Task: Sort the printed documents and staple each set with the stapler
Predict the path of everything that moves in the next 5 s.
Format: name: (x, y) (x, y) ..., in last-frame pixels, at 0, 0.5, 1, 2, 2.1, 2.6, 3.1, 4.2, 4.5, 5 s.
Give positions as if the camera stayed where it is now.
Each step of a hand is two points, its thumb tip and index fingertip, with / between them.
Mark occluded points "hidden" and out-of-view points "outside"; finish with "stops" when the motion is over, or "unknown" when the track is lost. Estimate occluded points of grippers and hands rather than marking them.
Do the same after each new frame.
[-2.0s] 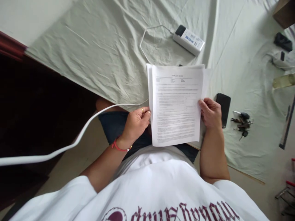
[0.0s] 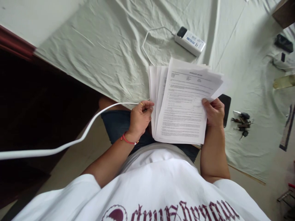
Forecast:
stack of printed documents: (183, 103) (183, 103) (182, 104) (195, 102) (195, 102) (188, 104) (185, 103) (195, 99) (197, 99) (192, 100)
left hand: (154, 108)/(153, 106) (156, 109)/(156, 109) (154, 105)/(150, 108) (153, 108)/(153, 107) (153, 108)/(153, 107) (153, 109)/(154, 107) (155, 108)/(155, 112) (154, 108)/(145, 104) (154, 109)/(151, 107) (153, 109)/(154, 107)
right hand: (203, 100)/(204, 96) (202, 99)/(203, 97) (201, 99)/(202, 100) (218, 99)/(220, 100) (218, 99)/(220, 99) (210, 98)/(210, 96) (203, 98)/(204, 95) (218, 99)/(221, 97) (219, 99)/(222, 98) (215, 99)/(217, 95)

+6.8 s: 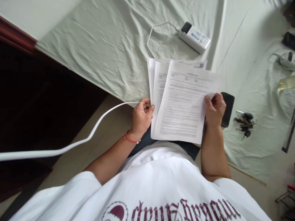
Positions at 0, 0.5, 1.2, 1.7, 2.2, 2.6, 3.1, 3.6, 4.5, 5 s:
stack of printed documents: (183, 102) (181, 104) (181, 101) (178, 103) (177, 110) (185, 107) (225, 84) (224, 85) (183, 126) (188, 130)
left hand: (154, 106)/(153, 102) (154, 105)/(155, 107) (155, 104)/(156, 107) (156, 103)/(156, 110) (156, 109)/(156, 115) (171, 118)/(170, 115) (187, 106)/(177, 93) (180, 116)/(176, 110) (167, 117)/(172, 123) (173, 123)/(177, 129)
right hand: (206, 96)/(208, 97) (203, 97)/(205, 105) (207, 90)/(210, 98) (203, 87)/(203, 91) unknown

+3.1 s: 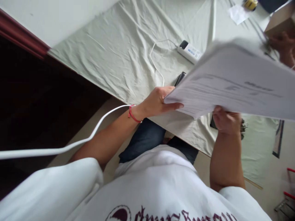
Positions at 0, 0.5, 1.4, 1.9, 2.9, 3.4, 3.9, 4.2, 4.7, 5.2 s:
stack of printed documents: (219, 89) (218, 90) (183, 128) (188, 131) (183, 129) (182, 130) (182, 130) (181, 130) stops
left hand: (188, 107)/(179, 96) (181, 116)/(177, 111) (168, 119)/(172, 125) (174, 125)/(177, 131) (180, 103)/(176, 106) (177, 103)/(175, 108) (180, 102)/(179, 103) (181, 110)/(179, 107) (181, 106)/(178, 108) unknown

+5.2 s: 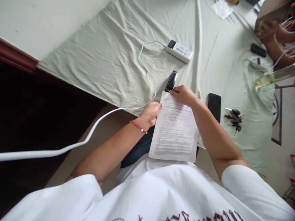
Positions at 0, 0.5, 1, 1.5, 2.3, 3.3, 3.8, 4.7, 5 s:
stack of printed documents: (176, 128) (176, 123) (175, 122) (176, 122) (177, 124) (176, 128) (178, 127) (177, 102) (174, 104)
black stapler: (171, 82) (171, 82) (171, 82) (170, 80) (171, 81) (177, 73) stops
right hand: (172, 93)/(174, 97) (174, 89)/(172, 92) (168, 66)/(169, 63) (158, 72)/(159, 71) (164, 68)/(164, 66) (196, 118)/(201, 110) (193, 122)/(190, 122) (192, 101)/(189, 100) (196, 99)/(194, 100)

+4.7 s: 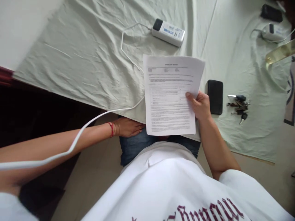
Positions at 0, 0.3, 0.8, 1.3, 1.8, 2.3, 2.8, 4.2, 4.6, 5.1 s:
stack of printed documents: (171, 96) (168, 99) (169, 100) (169, 101) (168, 103) stops
left hand: (141, 132)/(145, 129) (135, 135)/(140, 130) (132, 135)/(138, 129) (134, 134)/(137, 128) stops
right hand: (187, 93)/(185, 92) (192, 90)/(191, 91) (189, 92)/(189, 95) (189, 92)/(189, 96) stops

